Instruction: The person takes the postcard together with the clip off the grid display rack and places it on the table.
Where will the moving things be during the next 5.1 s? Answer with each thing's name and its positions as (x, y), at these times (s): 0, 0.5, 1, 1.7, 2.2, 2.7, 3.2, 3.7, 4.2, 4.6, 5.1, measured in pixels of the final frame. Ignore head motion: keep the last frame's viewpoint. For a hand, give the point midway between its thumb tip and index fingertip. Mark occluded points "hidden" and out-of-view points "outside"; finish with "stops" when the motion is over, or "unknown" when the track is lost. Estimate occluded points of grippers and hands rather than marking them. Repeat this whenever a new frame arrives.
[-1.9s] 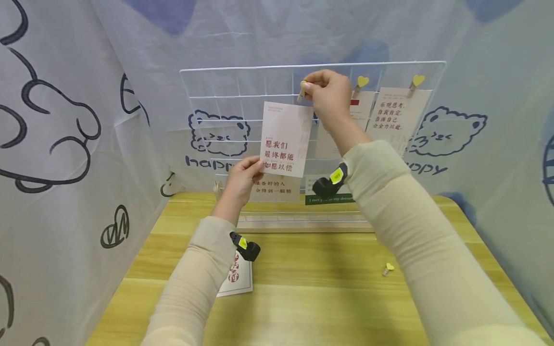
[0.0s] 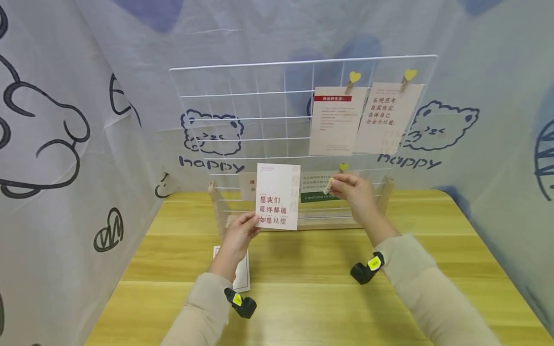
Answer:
white postcard with large red Chinese text: (277, 197) (275, 208) (279, 220) (275, 231) (276, 238) (278, 246) (277, 252) (276, 255) (275, 259) stops
wooden clip with yellow heart: (329, 185) (343, 204) (356, 220) (368, 236) (382, 247) (388, 256) (392, 265) (392, 270) stops
left hand: (260, 213) (260, 224) (263, 235) (261, 244) (261, 251) (263, 258) (261, 264) (262, 267) (261, 269) (259, 271) (258, 274)
right hand: (326, 179) (340, 198) (353, 211) (366, 228) (377, 237) (382, 247) (385, 255) (387, 260) stops

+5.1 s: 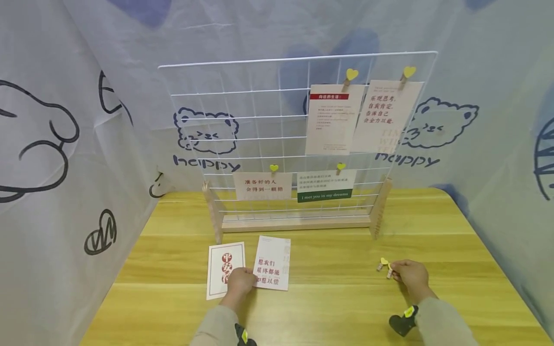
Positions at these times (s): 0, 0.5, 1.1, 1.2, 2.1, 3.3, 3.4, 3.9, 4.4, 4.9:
left hand: (254, 275) (256, 272) (255, 271) (255, 270) (261, 239) (274, 204) (275, 201) (277, 189) (282, 177) (287, 165)
right hand: (385, 262) (385, 262) (389, 262) (390, 260) (373, 231) (361, 181) (360, 178) (354, 159) (352, 140) (347, 125)

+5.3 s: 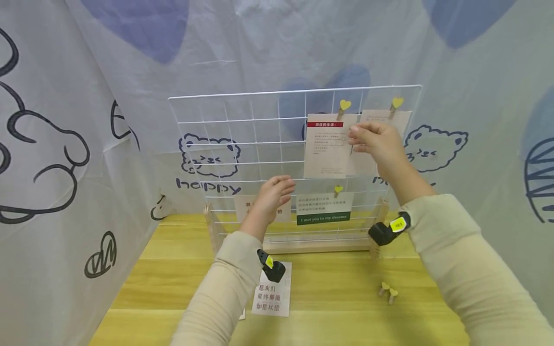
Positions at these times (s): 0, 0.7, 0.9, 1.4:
left hand: (290, 178) (300, 169) (302, 167) (306, 168)
right hand: (344, 130) (350, 107) (348, 102) (337, 101)

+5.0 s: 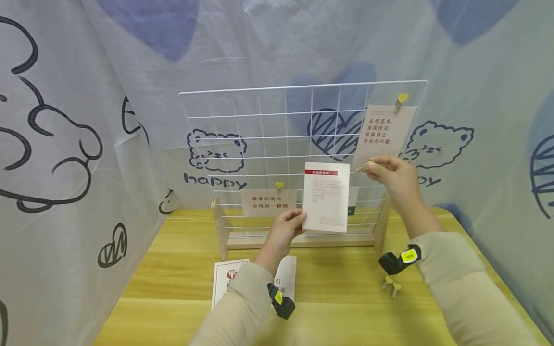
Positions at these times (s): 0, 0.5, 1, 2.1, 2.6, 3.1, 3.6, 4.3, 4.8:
white postcard with red header stripe: (325, 197) (316, 213) (317, 232) (318, 268) (314, 276) (315, 281) (313, 283) (315, 283) (320, 286)
wooden clip with yellow heart: (365, 166) (374, 202) (378, 236) (396, 285) (403, 296) stops
left hand: (303, 212) (296, 224) (296, 240) (298, 270) (295, 278) (297, 282) (295, 284) stops
right hand: (363, 164) (373, 197) (374, 229) (387, 273) (395, 285) (397, 288) stops

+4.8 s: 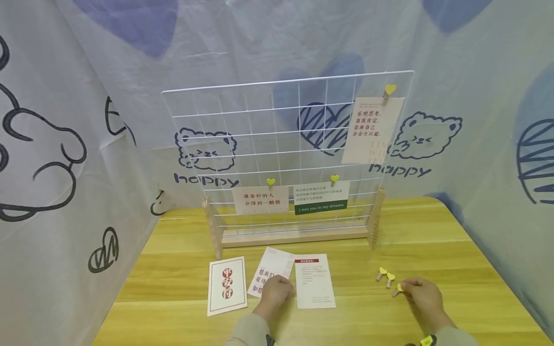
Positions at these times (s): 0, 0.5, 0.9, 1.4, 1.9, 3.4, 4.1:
left hand: (288, 281) (290, 269) (293, 255) (295, 241) (297, 223) (316, 172) (328, 164)
right hand: (395, 280) (392, 264) (386, 246) (384, 226) (377, 202) (375, 133) (387, 101)

